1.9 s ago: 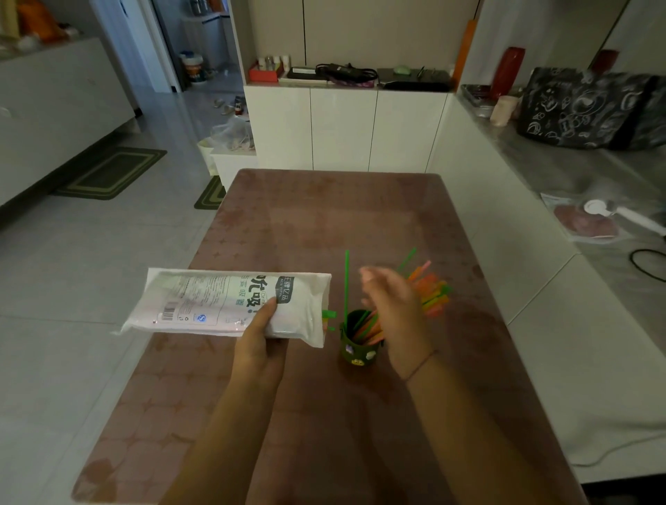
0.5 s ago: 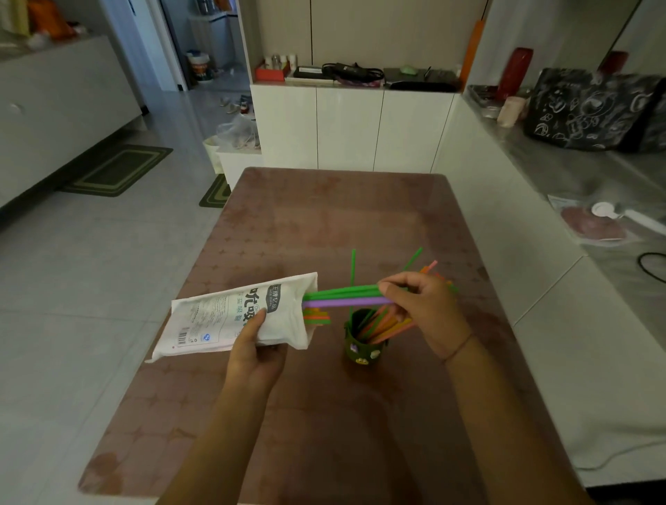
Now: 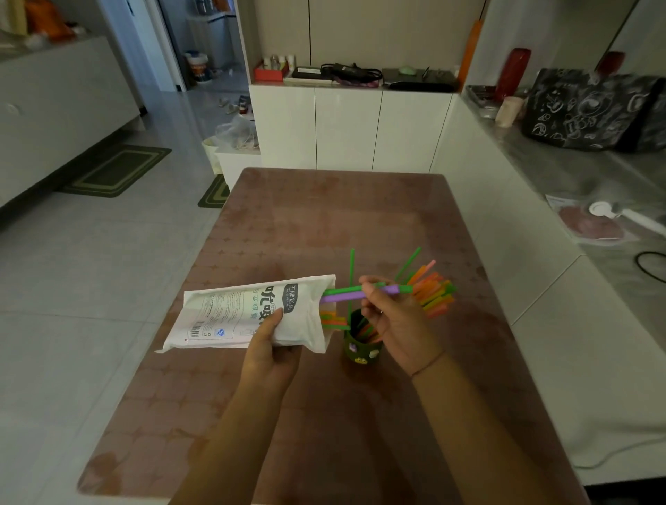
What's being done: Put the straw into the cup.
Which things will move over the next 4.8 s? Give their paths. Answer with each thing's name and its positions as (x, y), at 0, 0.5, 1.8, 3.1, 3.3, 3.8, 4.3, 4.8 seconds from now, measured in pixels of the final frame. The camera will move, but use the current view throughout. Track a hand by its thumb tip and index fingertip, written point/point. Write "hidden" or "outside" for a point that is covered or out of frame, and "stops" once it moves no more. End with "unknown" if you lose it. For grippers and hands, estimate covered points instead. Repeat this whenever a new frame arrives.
white plastic straw bag: (253, 315) (249, 318) (238, 322) (250, 311) (250, 304) (249, 308) (248, 314) (243, 327)
bunch of green and purple straws: (359, 293) (370, 292) (457, 266) (385, 296) hidden hidden hidden hidden
bunch of pink, orange and green straws: (334, 322) (331, 320) (317, 331) (333, 327) (336, 322) (345, 311) (363, 301) (374, 295)
left hand: (286, 308)/(278, 298) (283, 311)/(275, 302) (271, 313)/(263, 307) (284, 303)/(275, 291) (286, 299)/(275, 283) (288, 304)/(276, 289) (285, 308)/(275, 296) (275, 316)/(268, 310)
right hand: (365, 286)/(360, 282) (370, 282)/(367, 289) (441, 258)/(437, 269) (354, 286)/(351, 282) (331, 311)/(330, 305) (357, 307)/(352, 303) (369, 291)/(365, 290) (394, 276)/(393, 277)

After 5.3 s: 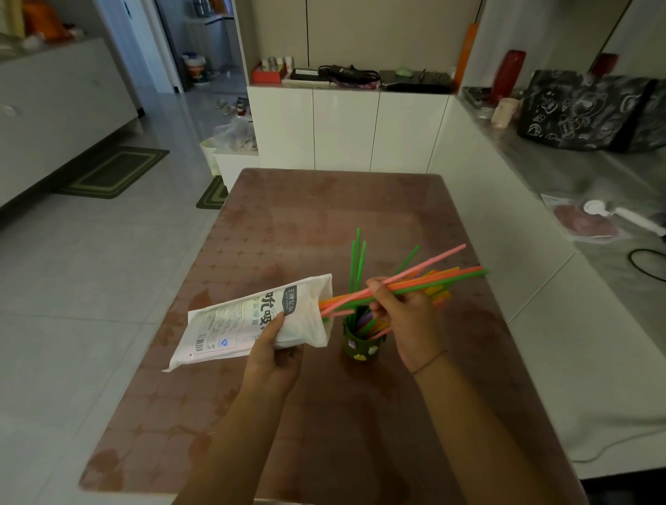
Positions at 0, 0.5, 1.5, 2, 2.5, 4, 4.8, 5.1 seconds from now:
white plastic straw bag: (255, 322) (236, 333) (225, 325) (222, 328) (227, 326) (256, 300) (233, 318) (241, 313)
bunch of pink, orange and green straws: (401, 286) (458, 267) (444, 272) (417, 281) (393, 295) stops
thin yellow straw: hidden (349, 304) (339, 301) (333, 300) (339, 303) (376, 277) (390, 296) (389, 297)
left hand: (289, 313)/(281, 306) (273, 321)/(266, 315) (262, 314)/(253, 307) (258, 315)/(250, 310) (265, 314)/(255, 309) (291, 293)/(280, 284) (269, 308)/(259, 301) (277, 305)/(267, 297)
right hand: (372, 282)/(368, 285) (435, 261)/(430, 264) (431, 261)/(426, 266) (412, 265)/(416, 279) (408, 269)/(417, 277) (356, 275)/(350, 271) (418, 260)/(413, 259) (410, 266)/(410, 260)

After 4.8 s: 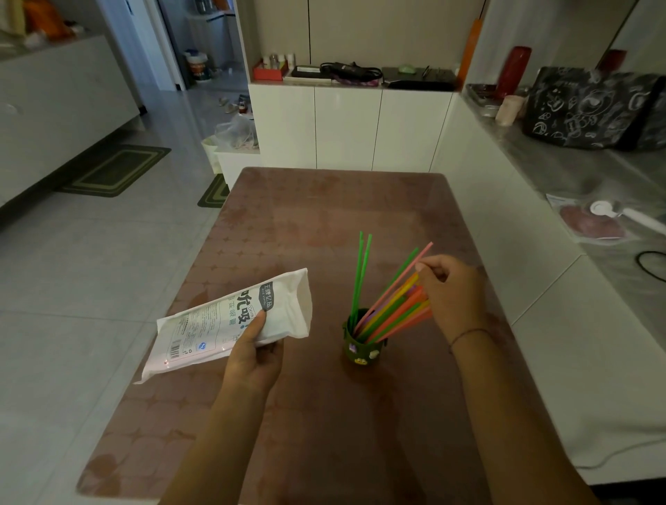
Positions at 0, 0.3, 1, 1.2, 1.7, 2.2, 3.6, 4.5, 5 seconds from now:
white plastic straw bag: (231, 323) (239, 318) (223, 256) (230, 256) (234, 289) (232, 309) (219, 323) (218, 322) (225, 319)
bunch of yellow, pink and green straws: hidden hidden hidden hidden (351, 301) (346, 302) (412, 279) (388, 303) (383, 303)
left hand: (267, 312)/(257, 305) (275, 309)/(265, 301) (307, 297)/(286, 269) (316, 303)/(298, 275) (290, 300)/(273, 281) (272, 302)/(260, 290) (261, 310)/(250, 305) (261, 311)/(250, 307) (265, 309)/(255, 304)
right hand: (420, 265)/(415, 264) (412, 270)/(412, 264) (357, 292)/(339, 286) (356, 300)/(333, 299) (358, 287)/(349, 293) (369, 286)/(361, 288) (412, 265)/(407, 265) (406, 268)/(409, 265) (395, 283)/(396, 279)

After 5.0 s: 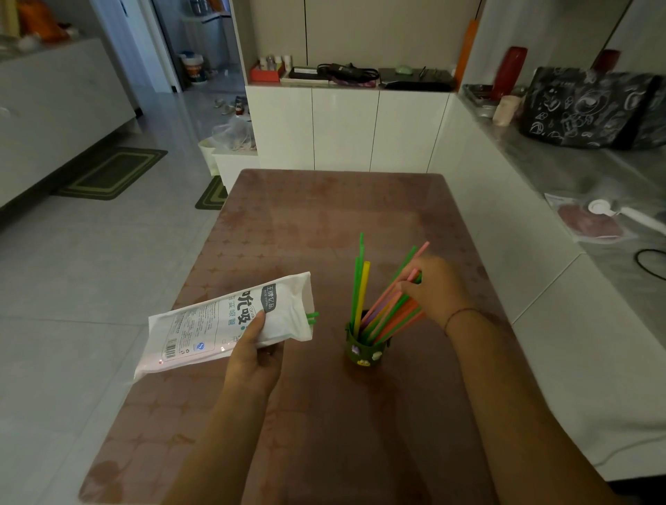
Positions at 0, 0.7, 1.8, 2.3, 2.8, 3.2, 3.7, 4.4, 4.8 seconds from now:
white plastic straw bag: (228, 323) (235, 312) (236, 292) (234, 313) (234, 320) (228, 322) (228, 322) (238, 316) (242, 298)
bunch of purple and green straws: (313, 318) (326, 317) (361, 320) (358, 311) (394, 295) (448, 277) (398, 304) (384, 292) (384, 292)
left hand: (268, 312)/(258, 306) (276, 305)/(260, 292) (298, 303)/(280, 285) (280, 309)/(267, 296) (277, 314)/(264, 307) (275, 315)/(263, 311) (273, 315)/(259, 310) (282, 311)/(268, 304) (290, 298)/(275, 283)
right hand: (398, 284)/(399, 280) (418, 248)/(415, 242) (358, 310)/(349, 306) (375, 297)/(370, 295) (394, 281)/(389, 276) (443, 260)/(439, 255) (421, 271)/(421, 264) (418, 266)/(418, 261) (379, 267)/(372, 261)

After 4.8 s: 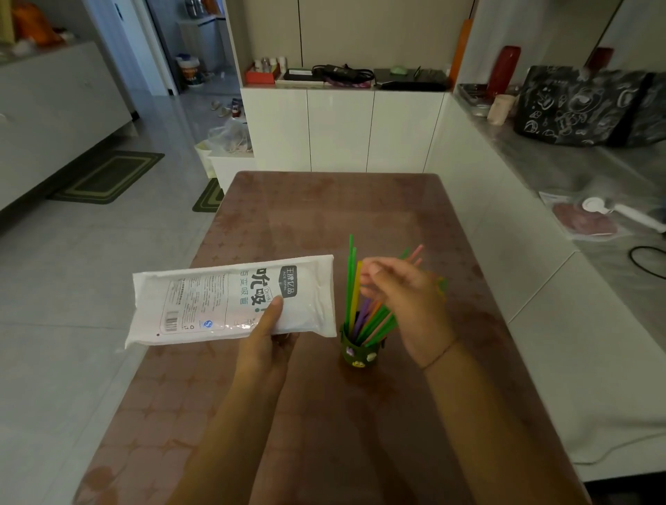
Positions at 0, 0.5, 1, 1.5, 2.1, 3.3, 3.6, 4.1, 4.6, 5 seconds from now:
white plastic straw bag: (233, 301) (237, 256) (231, 272) (242, 266) (219, 286) (226, 328) (235, 324) (234, 323) (241, 319) (246, 315)
bunch of blue and pink straws: hidden hidden hidden hidden (345, 336) (413, 268) (417, 270) (382, 298) (377, 309) (377, 309)
pair of pink and blue straws: hidden hidden hidden hidden hidden (316, 320) (324, 322) (324, 322) (331, 322) (336, 319)
left hand: (282, 300)/(266, 286) (316, 306)/(299, 280) (307, 314)/(285, 288) (293, 303)/(288, 291) (271, 303)/(252, 290) (257, 322)/(248, 317) (265, 321)/(256, 316) (264, 319)/(254, 316) (271, 316)/(261, 312) (274, 313)/(264, 308)
right hand: (369, 268)/(363, 263) (343, 300)/(323, 296) (354, 302)/(344, 301) (346, 310)/(336, 308) (347, 311)/(340, 316) (420, 254)/(416, 256) (419, 260)/(423, 260) (406, 265)/(403, 261) stops

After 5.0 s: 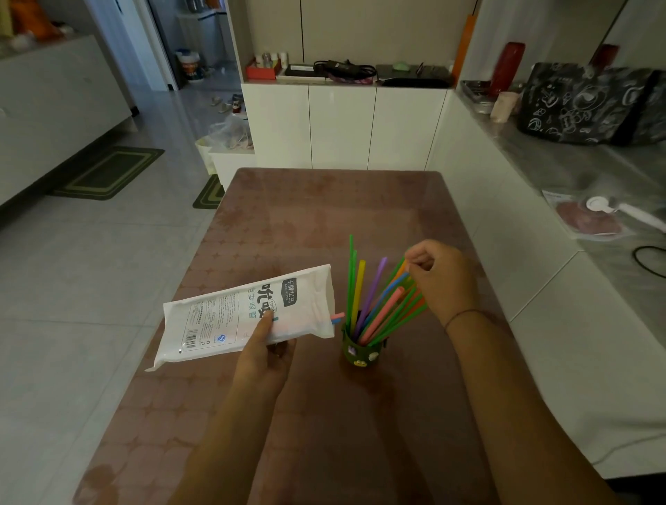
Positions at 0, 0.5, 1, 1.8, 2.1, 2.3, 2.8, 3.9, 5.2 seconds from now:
white plastic straw bag: (248, 314) (240, 295) (218, 301) (210, 318) (219, 317) (219, 318) (223, 314) (219, 258) (199, 243)
pair of pink and blue straws: (338, 319) (345, 308) (350, 297) (427, 268) (414, 283) (393, 291) (394, 298) (401, 289) (401, 289)
left hand: (276, 313)/(266, 307) (276, 295)/(265, 285) (259, 301)/(245, 291) (252, 312)/(241, 305) (260, 313)/(247, 306) (258, 315)/(246, 306) (264, 312)/(251, 305) (270, 269)/(257, 252) (277, 277)/(262, 267)
right hand: (409, 265)/(405, 258) (348, 305)/(340, 294) (378, 286)/(372, 280) (443, 251)/(440, 247) (422, 262)/(424, 263) (395, 275)/(407, 279) (407, 264)/(409, 265) (372, 271)/(360, 265) (349, 289)/(336, 283)

